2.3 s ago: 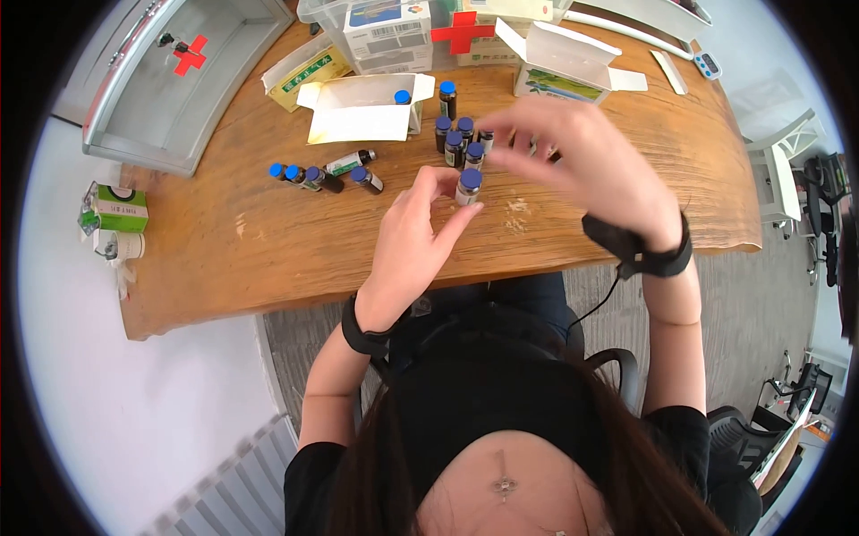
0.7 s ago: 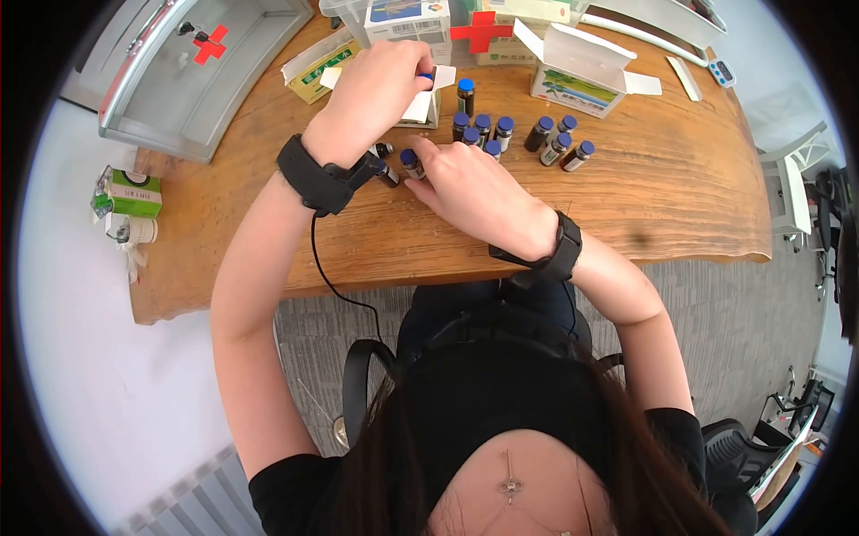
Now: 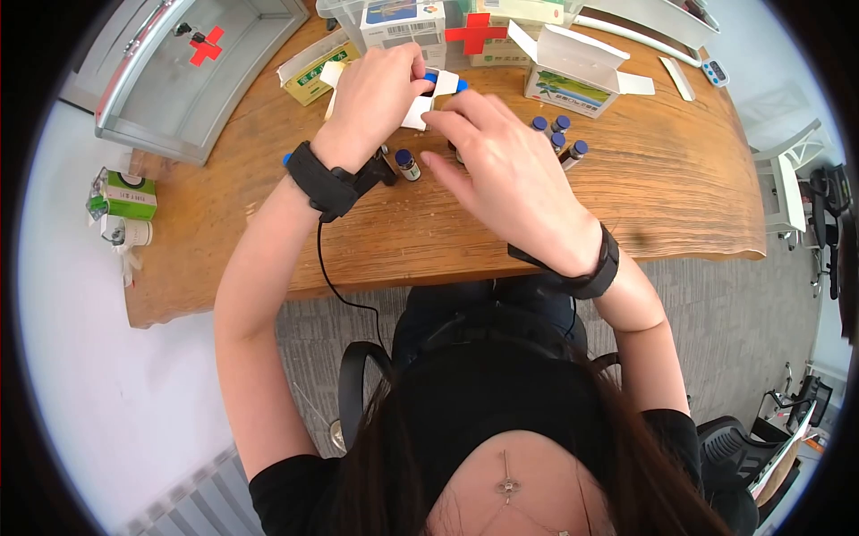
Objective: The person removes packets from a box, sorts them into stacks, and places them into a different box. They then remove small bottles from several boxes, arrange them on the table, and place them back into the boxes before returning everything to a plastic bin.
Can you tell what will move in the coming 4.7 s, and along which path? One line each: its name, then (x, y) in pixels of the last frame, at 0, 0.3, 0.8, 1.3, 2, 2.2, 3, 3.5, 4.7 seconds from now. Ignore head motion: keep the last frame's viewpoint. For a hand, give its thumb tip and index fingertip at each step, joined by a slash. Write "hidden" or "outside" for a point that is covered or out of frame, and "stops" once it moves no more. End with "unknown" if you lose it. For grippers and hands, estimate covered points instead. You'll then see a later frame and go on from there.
open white and yellow carton: (419, 102) (404, 109) (396, 118) (395, 123) (397, 118) (395, 117) (380, 98) (372, 102) (372, 102)
brown bottle with bright blue cap: (429, 80) (424, 77) (426, 80) (423, 80) (422, 80) (421, 80) (305, 94) (370, 178) (378, 169)
left hand: (419, 84)/(411, 75) (411, 82)/(407, 74) (422, 87)/(410, 79) (423, 84)/(411, 76) (420, 86)/(409, 77) (420, 86)/(407, 78) (303, 98)/(289, 77) (373, 185)/(360, 171) (332, 141)/(327, 111)
right hand: (438, 158)/(443, 129) (438, 125)/(431, 101) (428, 143)/(419, 125) (431, 141)/(416, 122) (407, 162)/(416, 148) (394, 168)/(414, 146) (416, 132)/(418, 117) (437, 165)/(428, 142) (467, 125)/(462, 111)

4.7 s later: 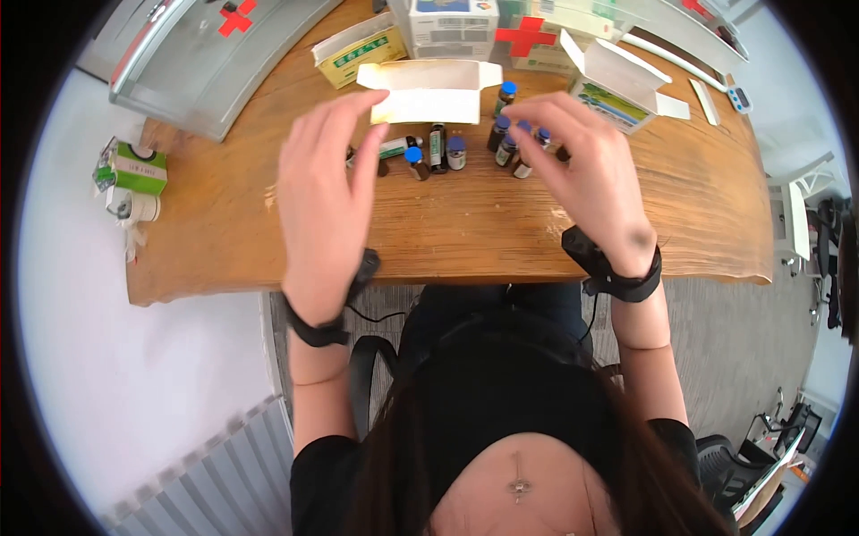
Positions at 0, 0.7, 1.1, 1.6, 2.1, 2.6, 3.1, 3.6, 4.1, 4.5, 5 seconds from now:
open white and yellow carton: (429, 91) (443, 107) (440, 94) (437, 103) (415, 73) (402, 73) stops
brown bottle with purple cap: (456, 151) (456, 151) (496, 195) (490, 214) (462, 165) (456, 166) (445, 161) (442, 167) (444, 163) stops
brown bottle with purple cap: (373, 160) (373, 160) (373, 160) (373, 160) (373, 160) (373, 160) (373, 160) (385, 165) (406, 160) stops
pair of brown bottles with bright blue caps: (326, 145) (326, 145) (326, 145) (326, 145) (326, 145) (326, 145) (339, 152) (358, 163) (380, 167) stops
left hand: (384, 128)/(382, 96) (413, 127)/(430, 84) (422, 97)/(428, 81) (408, 119)/(409, 97) (393, 82)/(392, 66) (332, 121)/(328, 69) (350, 178)/(342, 129) (374, 182)/(371, 147) (398, 182)/(394, 149) (399, 184)/(388, 142) (356, 184)/(355, 142)
right hand: (524, 131)/(521, 116) (645, 109)/(640, 95) (505, 243)/(483, 220) (516, 219)/(501, 201) (461, 179)/(465, 153) (459, 181)/(460, 158) (441, 179)/(445, 151) (420, 177)/(430, 148) (424, 173)/(437, 152) (426, 173)/(436, 145) (460, 171)/(465, 124)

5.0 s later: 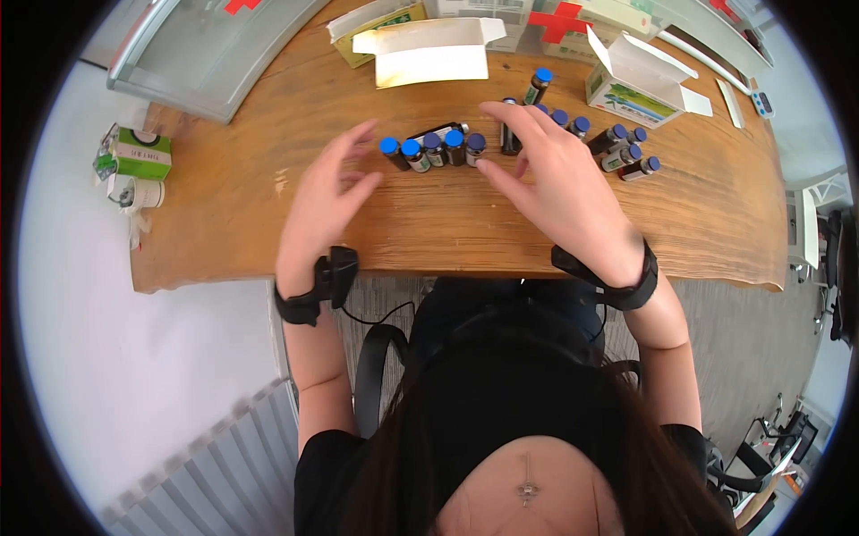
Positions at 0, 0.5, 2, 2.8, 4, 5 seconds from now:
brown bottle with purple cap: (509, 133) (509, 133) (506, 132) (508, 142) (512, 156) hidden
brown bottle with silver top: (440, 133) (446, 129) (366, 116) (373, 128) (395, 120) (395, 120)
left hand: (375, 170)/(374, 125) (416, 134)/(421, 120) (360, 126)/(365, 106) (373, 139)/(380, 117) (374, 138)/(397, 102) (408, 174)/(408, 138)
right hand: (492, 162)/(499, 111) (557, 189)/(559, 162) (527, 209)/(513, 167) (530, 176)/(525, 156) (509, 171)/(516, 144) (464, 143)/(467, 131)

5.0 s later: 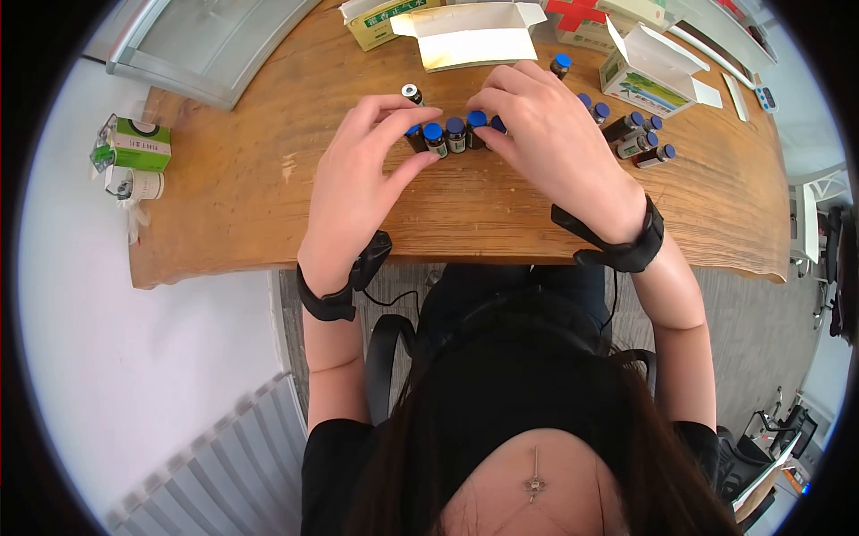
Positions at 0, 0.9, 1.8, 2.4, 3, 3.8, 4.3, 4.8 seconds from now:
brown bottle with purple cap: (498, 127) (498, 127) (498, 127) (498, 127) (505, 131) (513, 131) (594, 174) (615, 146)
brown bottle with purple cap: hidden (537, 136) (537, 136) (537, 136) hidden hidden (605, 184) (624, 157)
brown bottle with purple cap: (456, 134) (456, 134) (456, 134) (456, 134) (469, 137) (489, 141) (567, 177) (557, 154)
brown bottle with bright blue cap: (476, 127) (451, 166) (380, 141) (391, 142) stops
pair of brown bottles with bright blue caps: (425, 137) (414, 141) (358, 138) stops
left hand: (431, 155)/(431, 117) (428, 151)/(426, 124) (386, 157)/(374, 108) (391, 169)/(339, 102) (466, 148)/(473, 106) (499, 158)/(498, 117) (571, 194)/(568, 166) (563, 167)/(548, 145)
right hand: (488, 124)/(492, 112) (466, 177)/(469, 160) (394, 154)/(386, 126) (550, 140)/(556, 120) (536, 150)/(531, 123) (533, 154)/(531, 133) (594, 188)/(599, 171) (614, 154)/(623, 144)

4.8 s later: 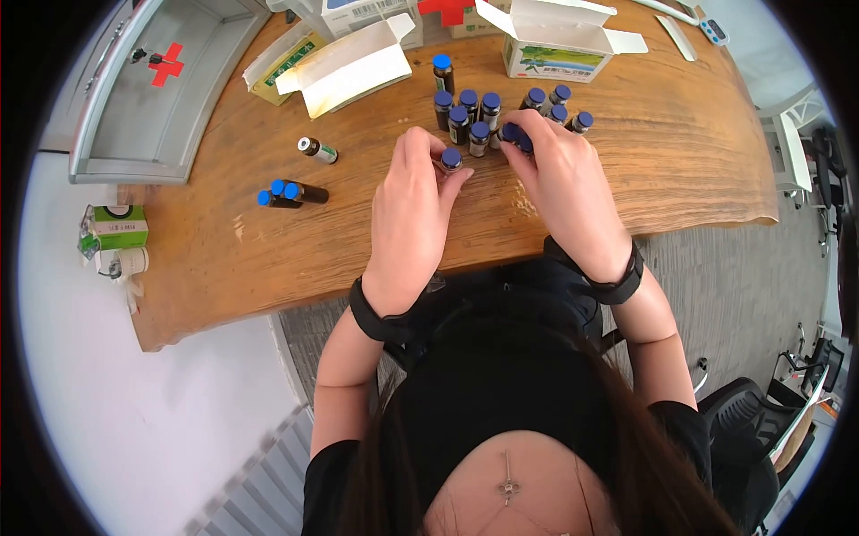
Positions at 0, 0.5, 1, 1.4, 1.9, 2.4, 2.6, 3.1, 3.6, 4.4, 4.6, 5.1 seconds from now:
brown bottle with purple cap: (510, 134) (493, 122) stops
brown bottle with purple cap: (525, 142) (519, 139) (509, 136) stops
brown bottle with purple cap: (451, 161) (449, 147) stops
brown bottle with bright blue cap: (443, 74) (443, 74) (443, 74) (443, 74) (434, 60) (420, 40) (366, 143) (355, 174) (336, 181) (323, 188) (322, 188) (342, 177)
pair of brown bottles with bright blue caps: (277, 196) (277, 196) (277, 196) (277, 196) (277, 196) (277, 196) (277, 196) (277, 196) (283, 192) (281, 200) (282, 200) (244, 197)
left hand: (464, 172)/(438, 156) (461, 162)/(435, 138) (465, 160)/(432, 134) (421, 163)/(400, 101) (442, 73)/(450, 62) (414, 38)/(416, 11) (352, 154)/(363, 101) (288, 217)/(239, 177) (296, 208)/(279, 174) (295, 205)/(289, 169) (295, 201)/(290, 170) (245, 199)/(242, 174)
right hand: (510, 143)/(519, 129) (513, 149)/(514, 106) (512, 149)/(512, 93) (547, 144)/(550, 101) (551, 115)/(543, 89) (549, 114)/(542, 79) (436, 177)/(417, 115) (353, 192)/(347, 173) (329, 202)/(321, 172) (311, 203)/(301, 183) (310, 199)/(306, 179) (324, 184)/(321, 177)

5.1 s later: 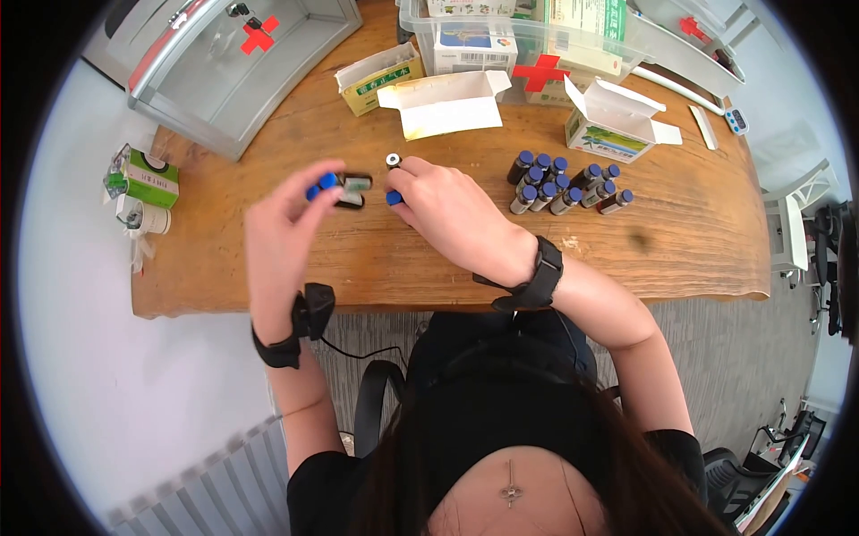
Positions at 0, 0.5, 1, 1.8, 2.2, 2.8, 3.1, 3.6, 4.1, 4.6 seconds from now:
open white and yellow carton: (447, 105) (447, 105) (447, 105) (453, 109) (455, 119) (462, 125) stops
brown bottle with bright blue cap: (395, 198) (471, 172) (524, 82) (484, 55) (472, 76) (485, 105) stops
brown bottle with bright blue cap: (434, 200) (491, 193) (540, 105) (504, 71) (494, 88) (503, 106) stops
pair of brown bottles with bright blue caps: (338, 189) (422, 80) (431, 93) (434, 97) (425, 105) (446, 112) stops
left hand: (335, 191)/(336, 167) (428, 81)/(438, 65) (427, 96)/(438, 88) (433, 93)/(432, 81) (435, 115)/(437, 104) (438, 103)/(450, 91) (447, 110)/(461, 100) (452, 110)/(469, 97) (450, 105)/(460, 98) (444, 94)/(456, 85)
right hand: (409, 202)/(408, 194) (500, 183)/(497, 160) (551, 88)/(548, 64) (509, 58)/(509, 39) (488, 73)/(484, 54) (491, 103)/(485, 91) (495, 106)/(485, 95) (515, 103)/(494, 96) (523, 122)/(496, 113) (521, 123)/(502, 112)

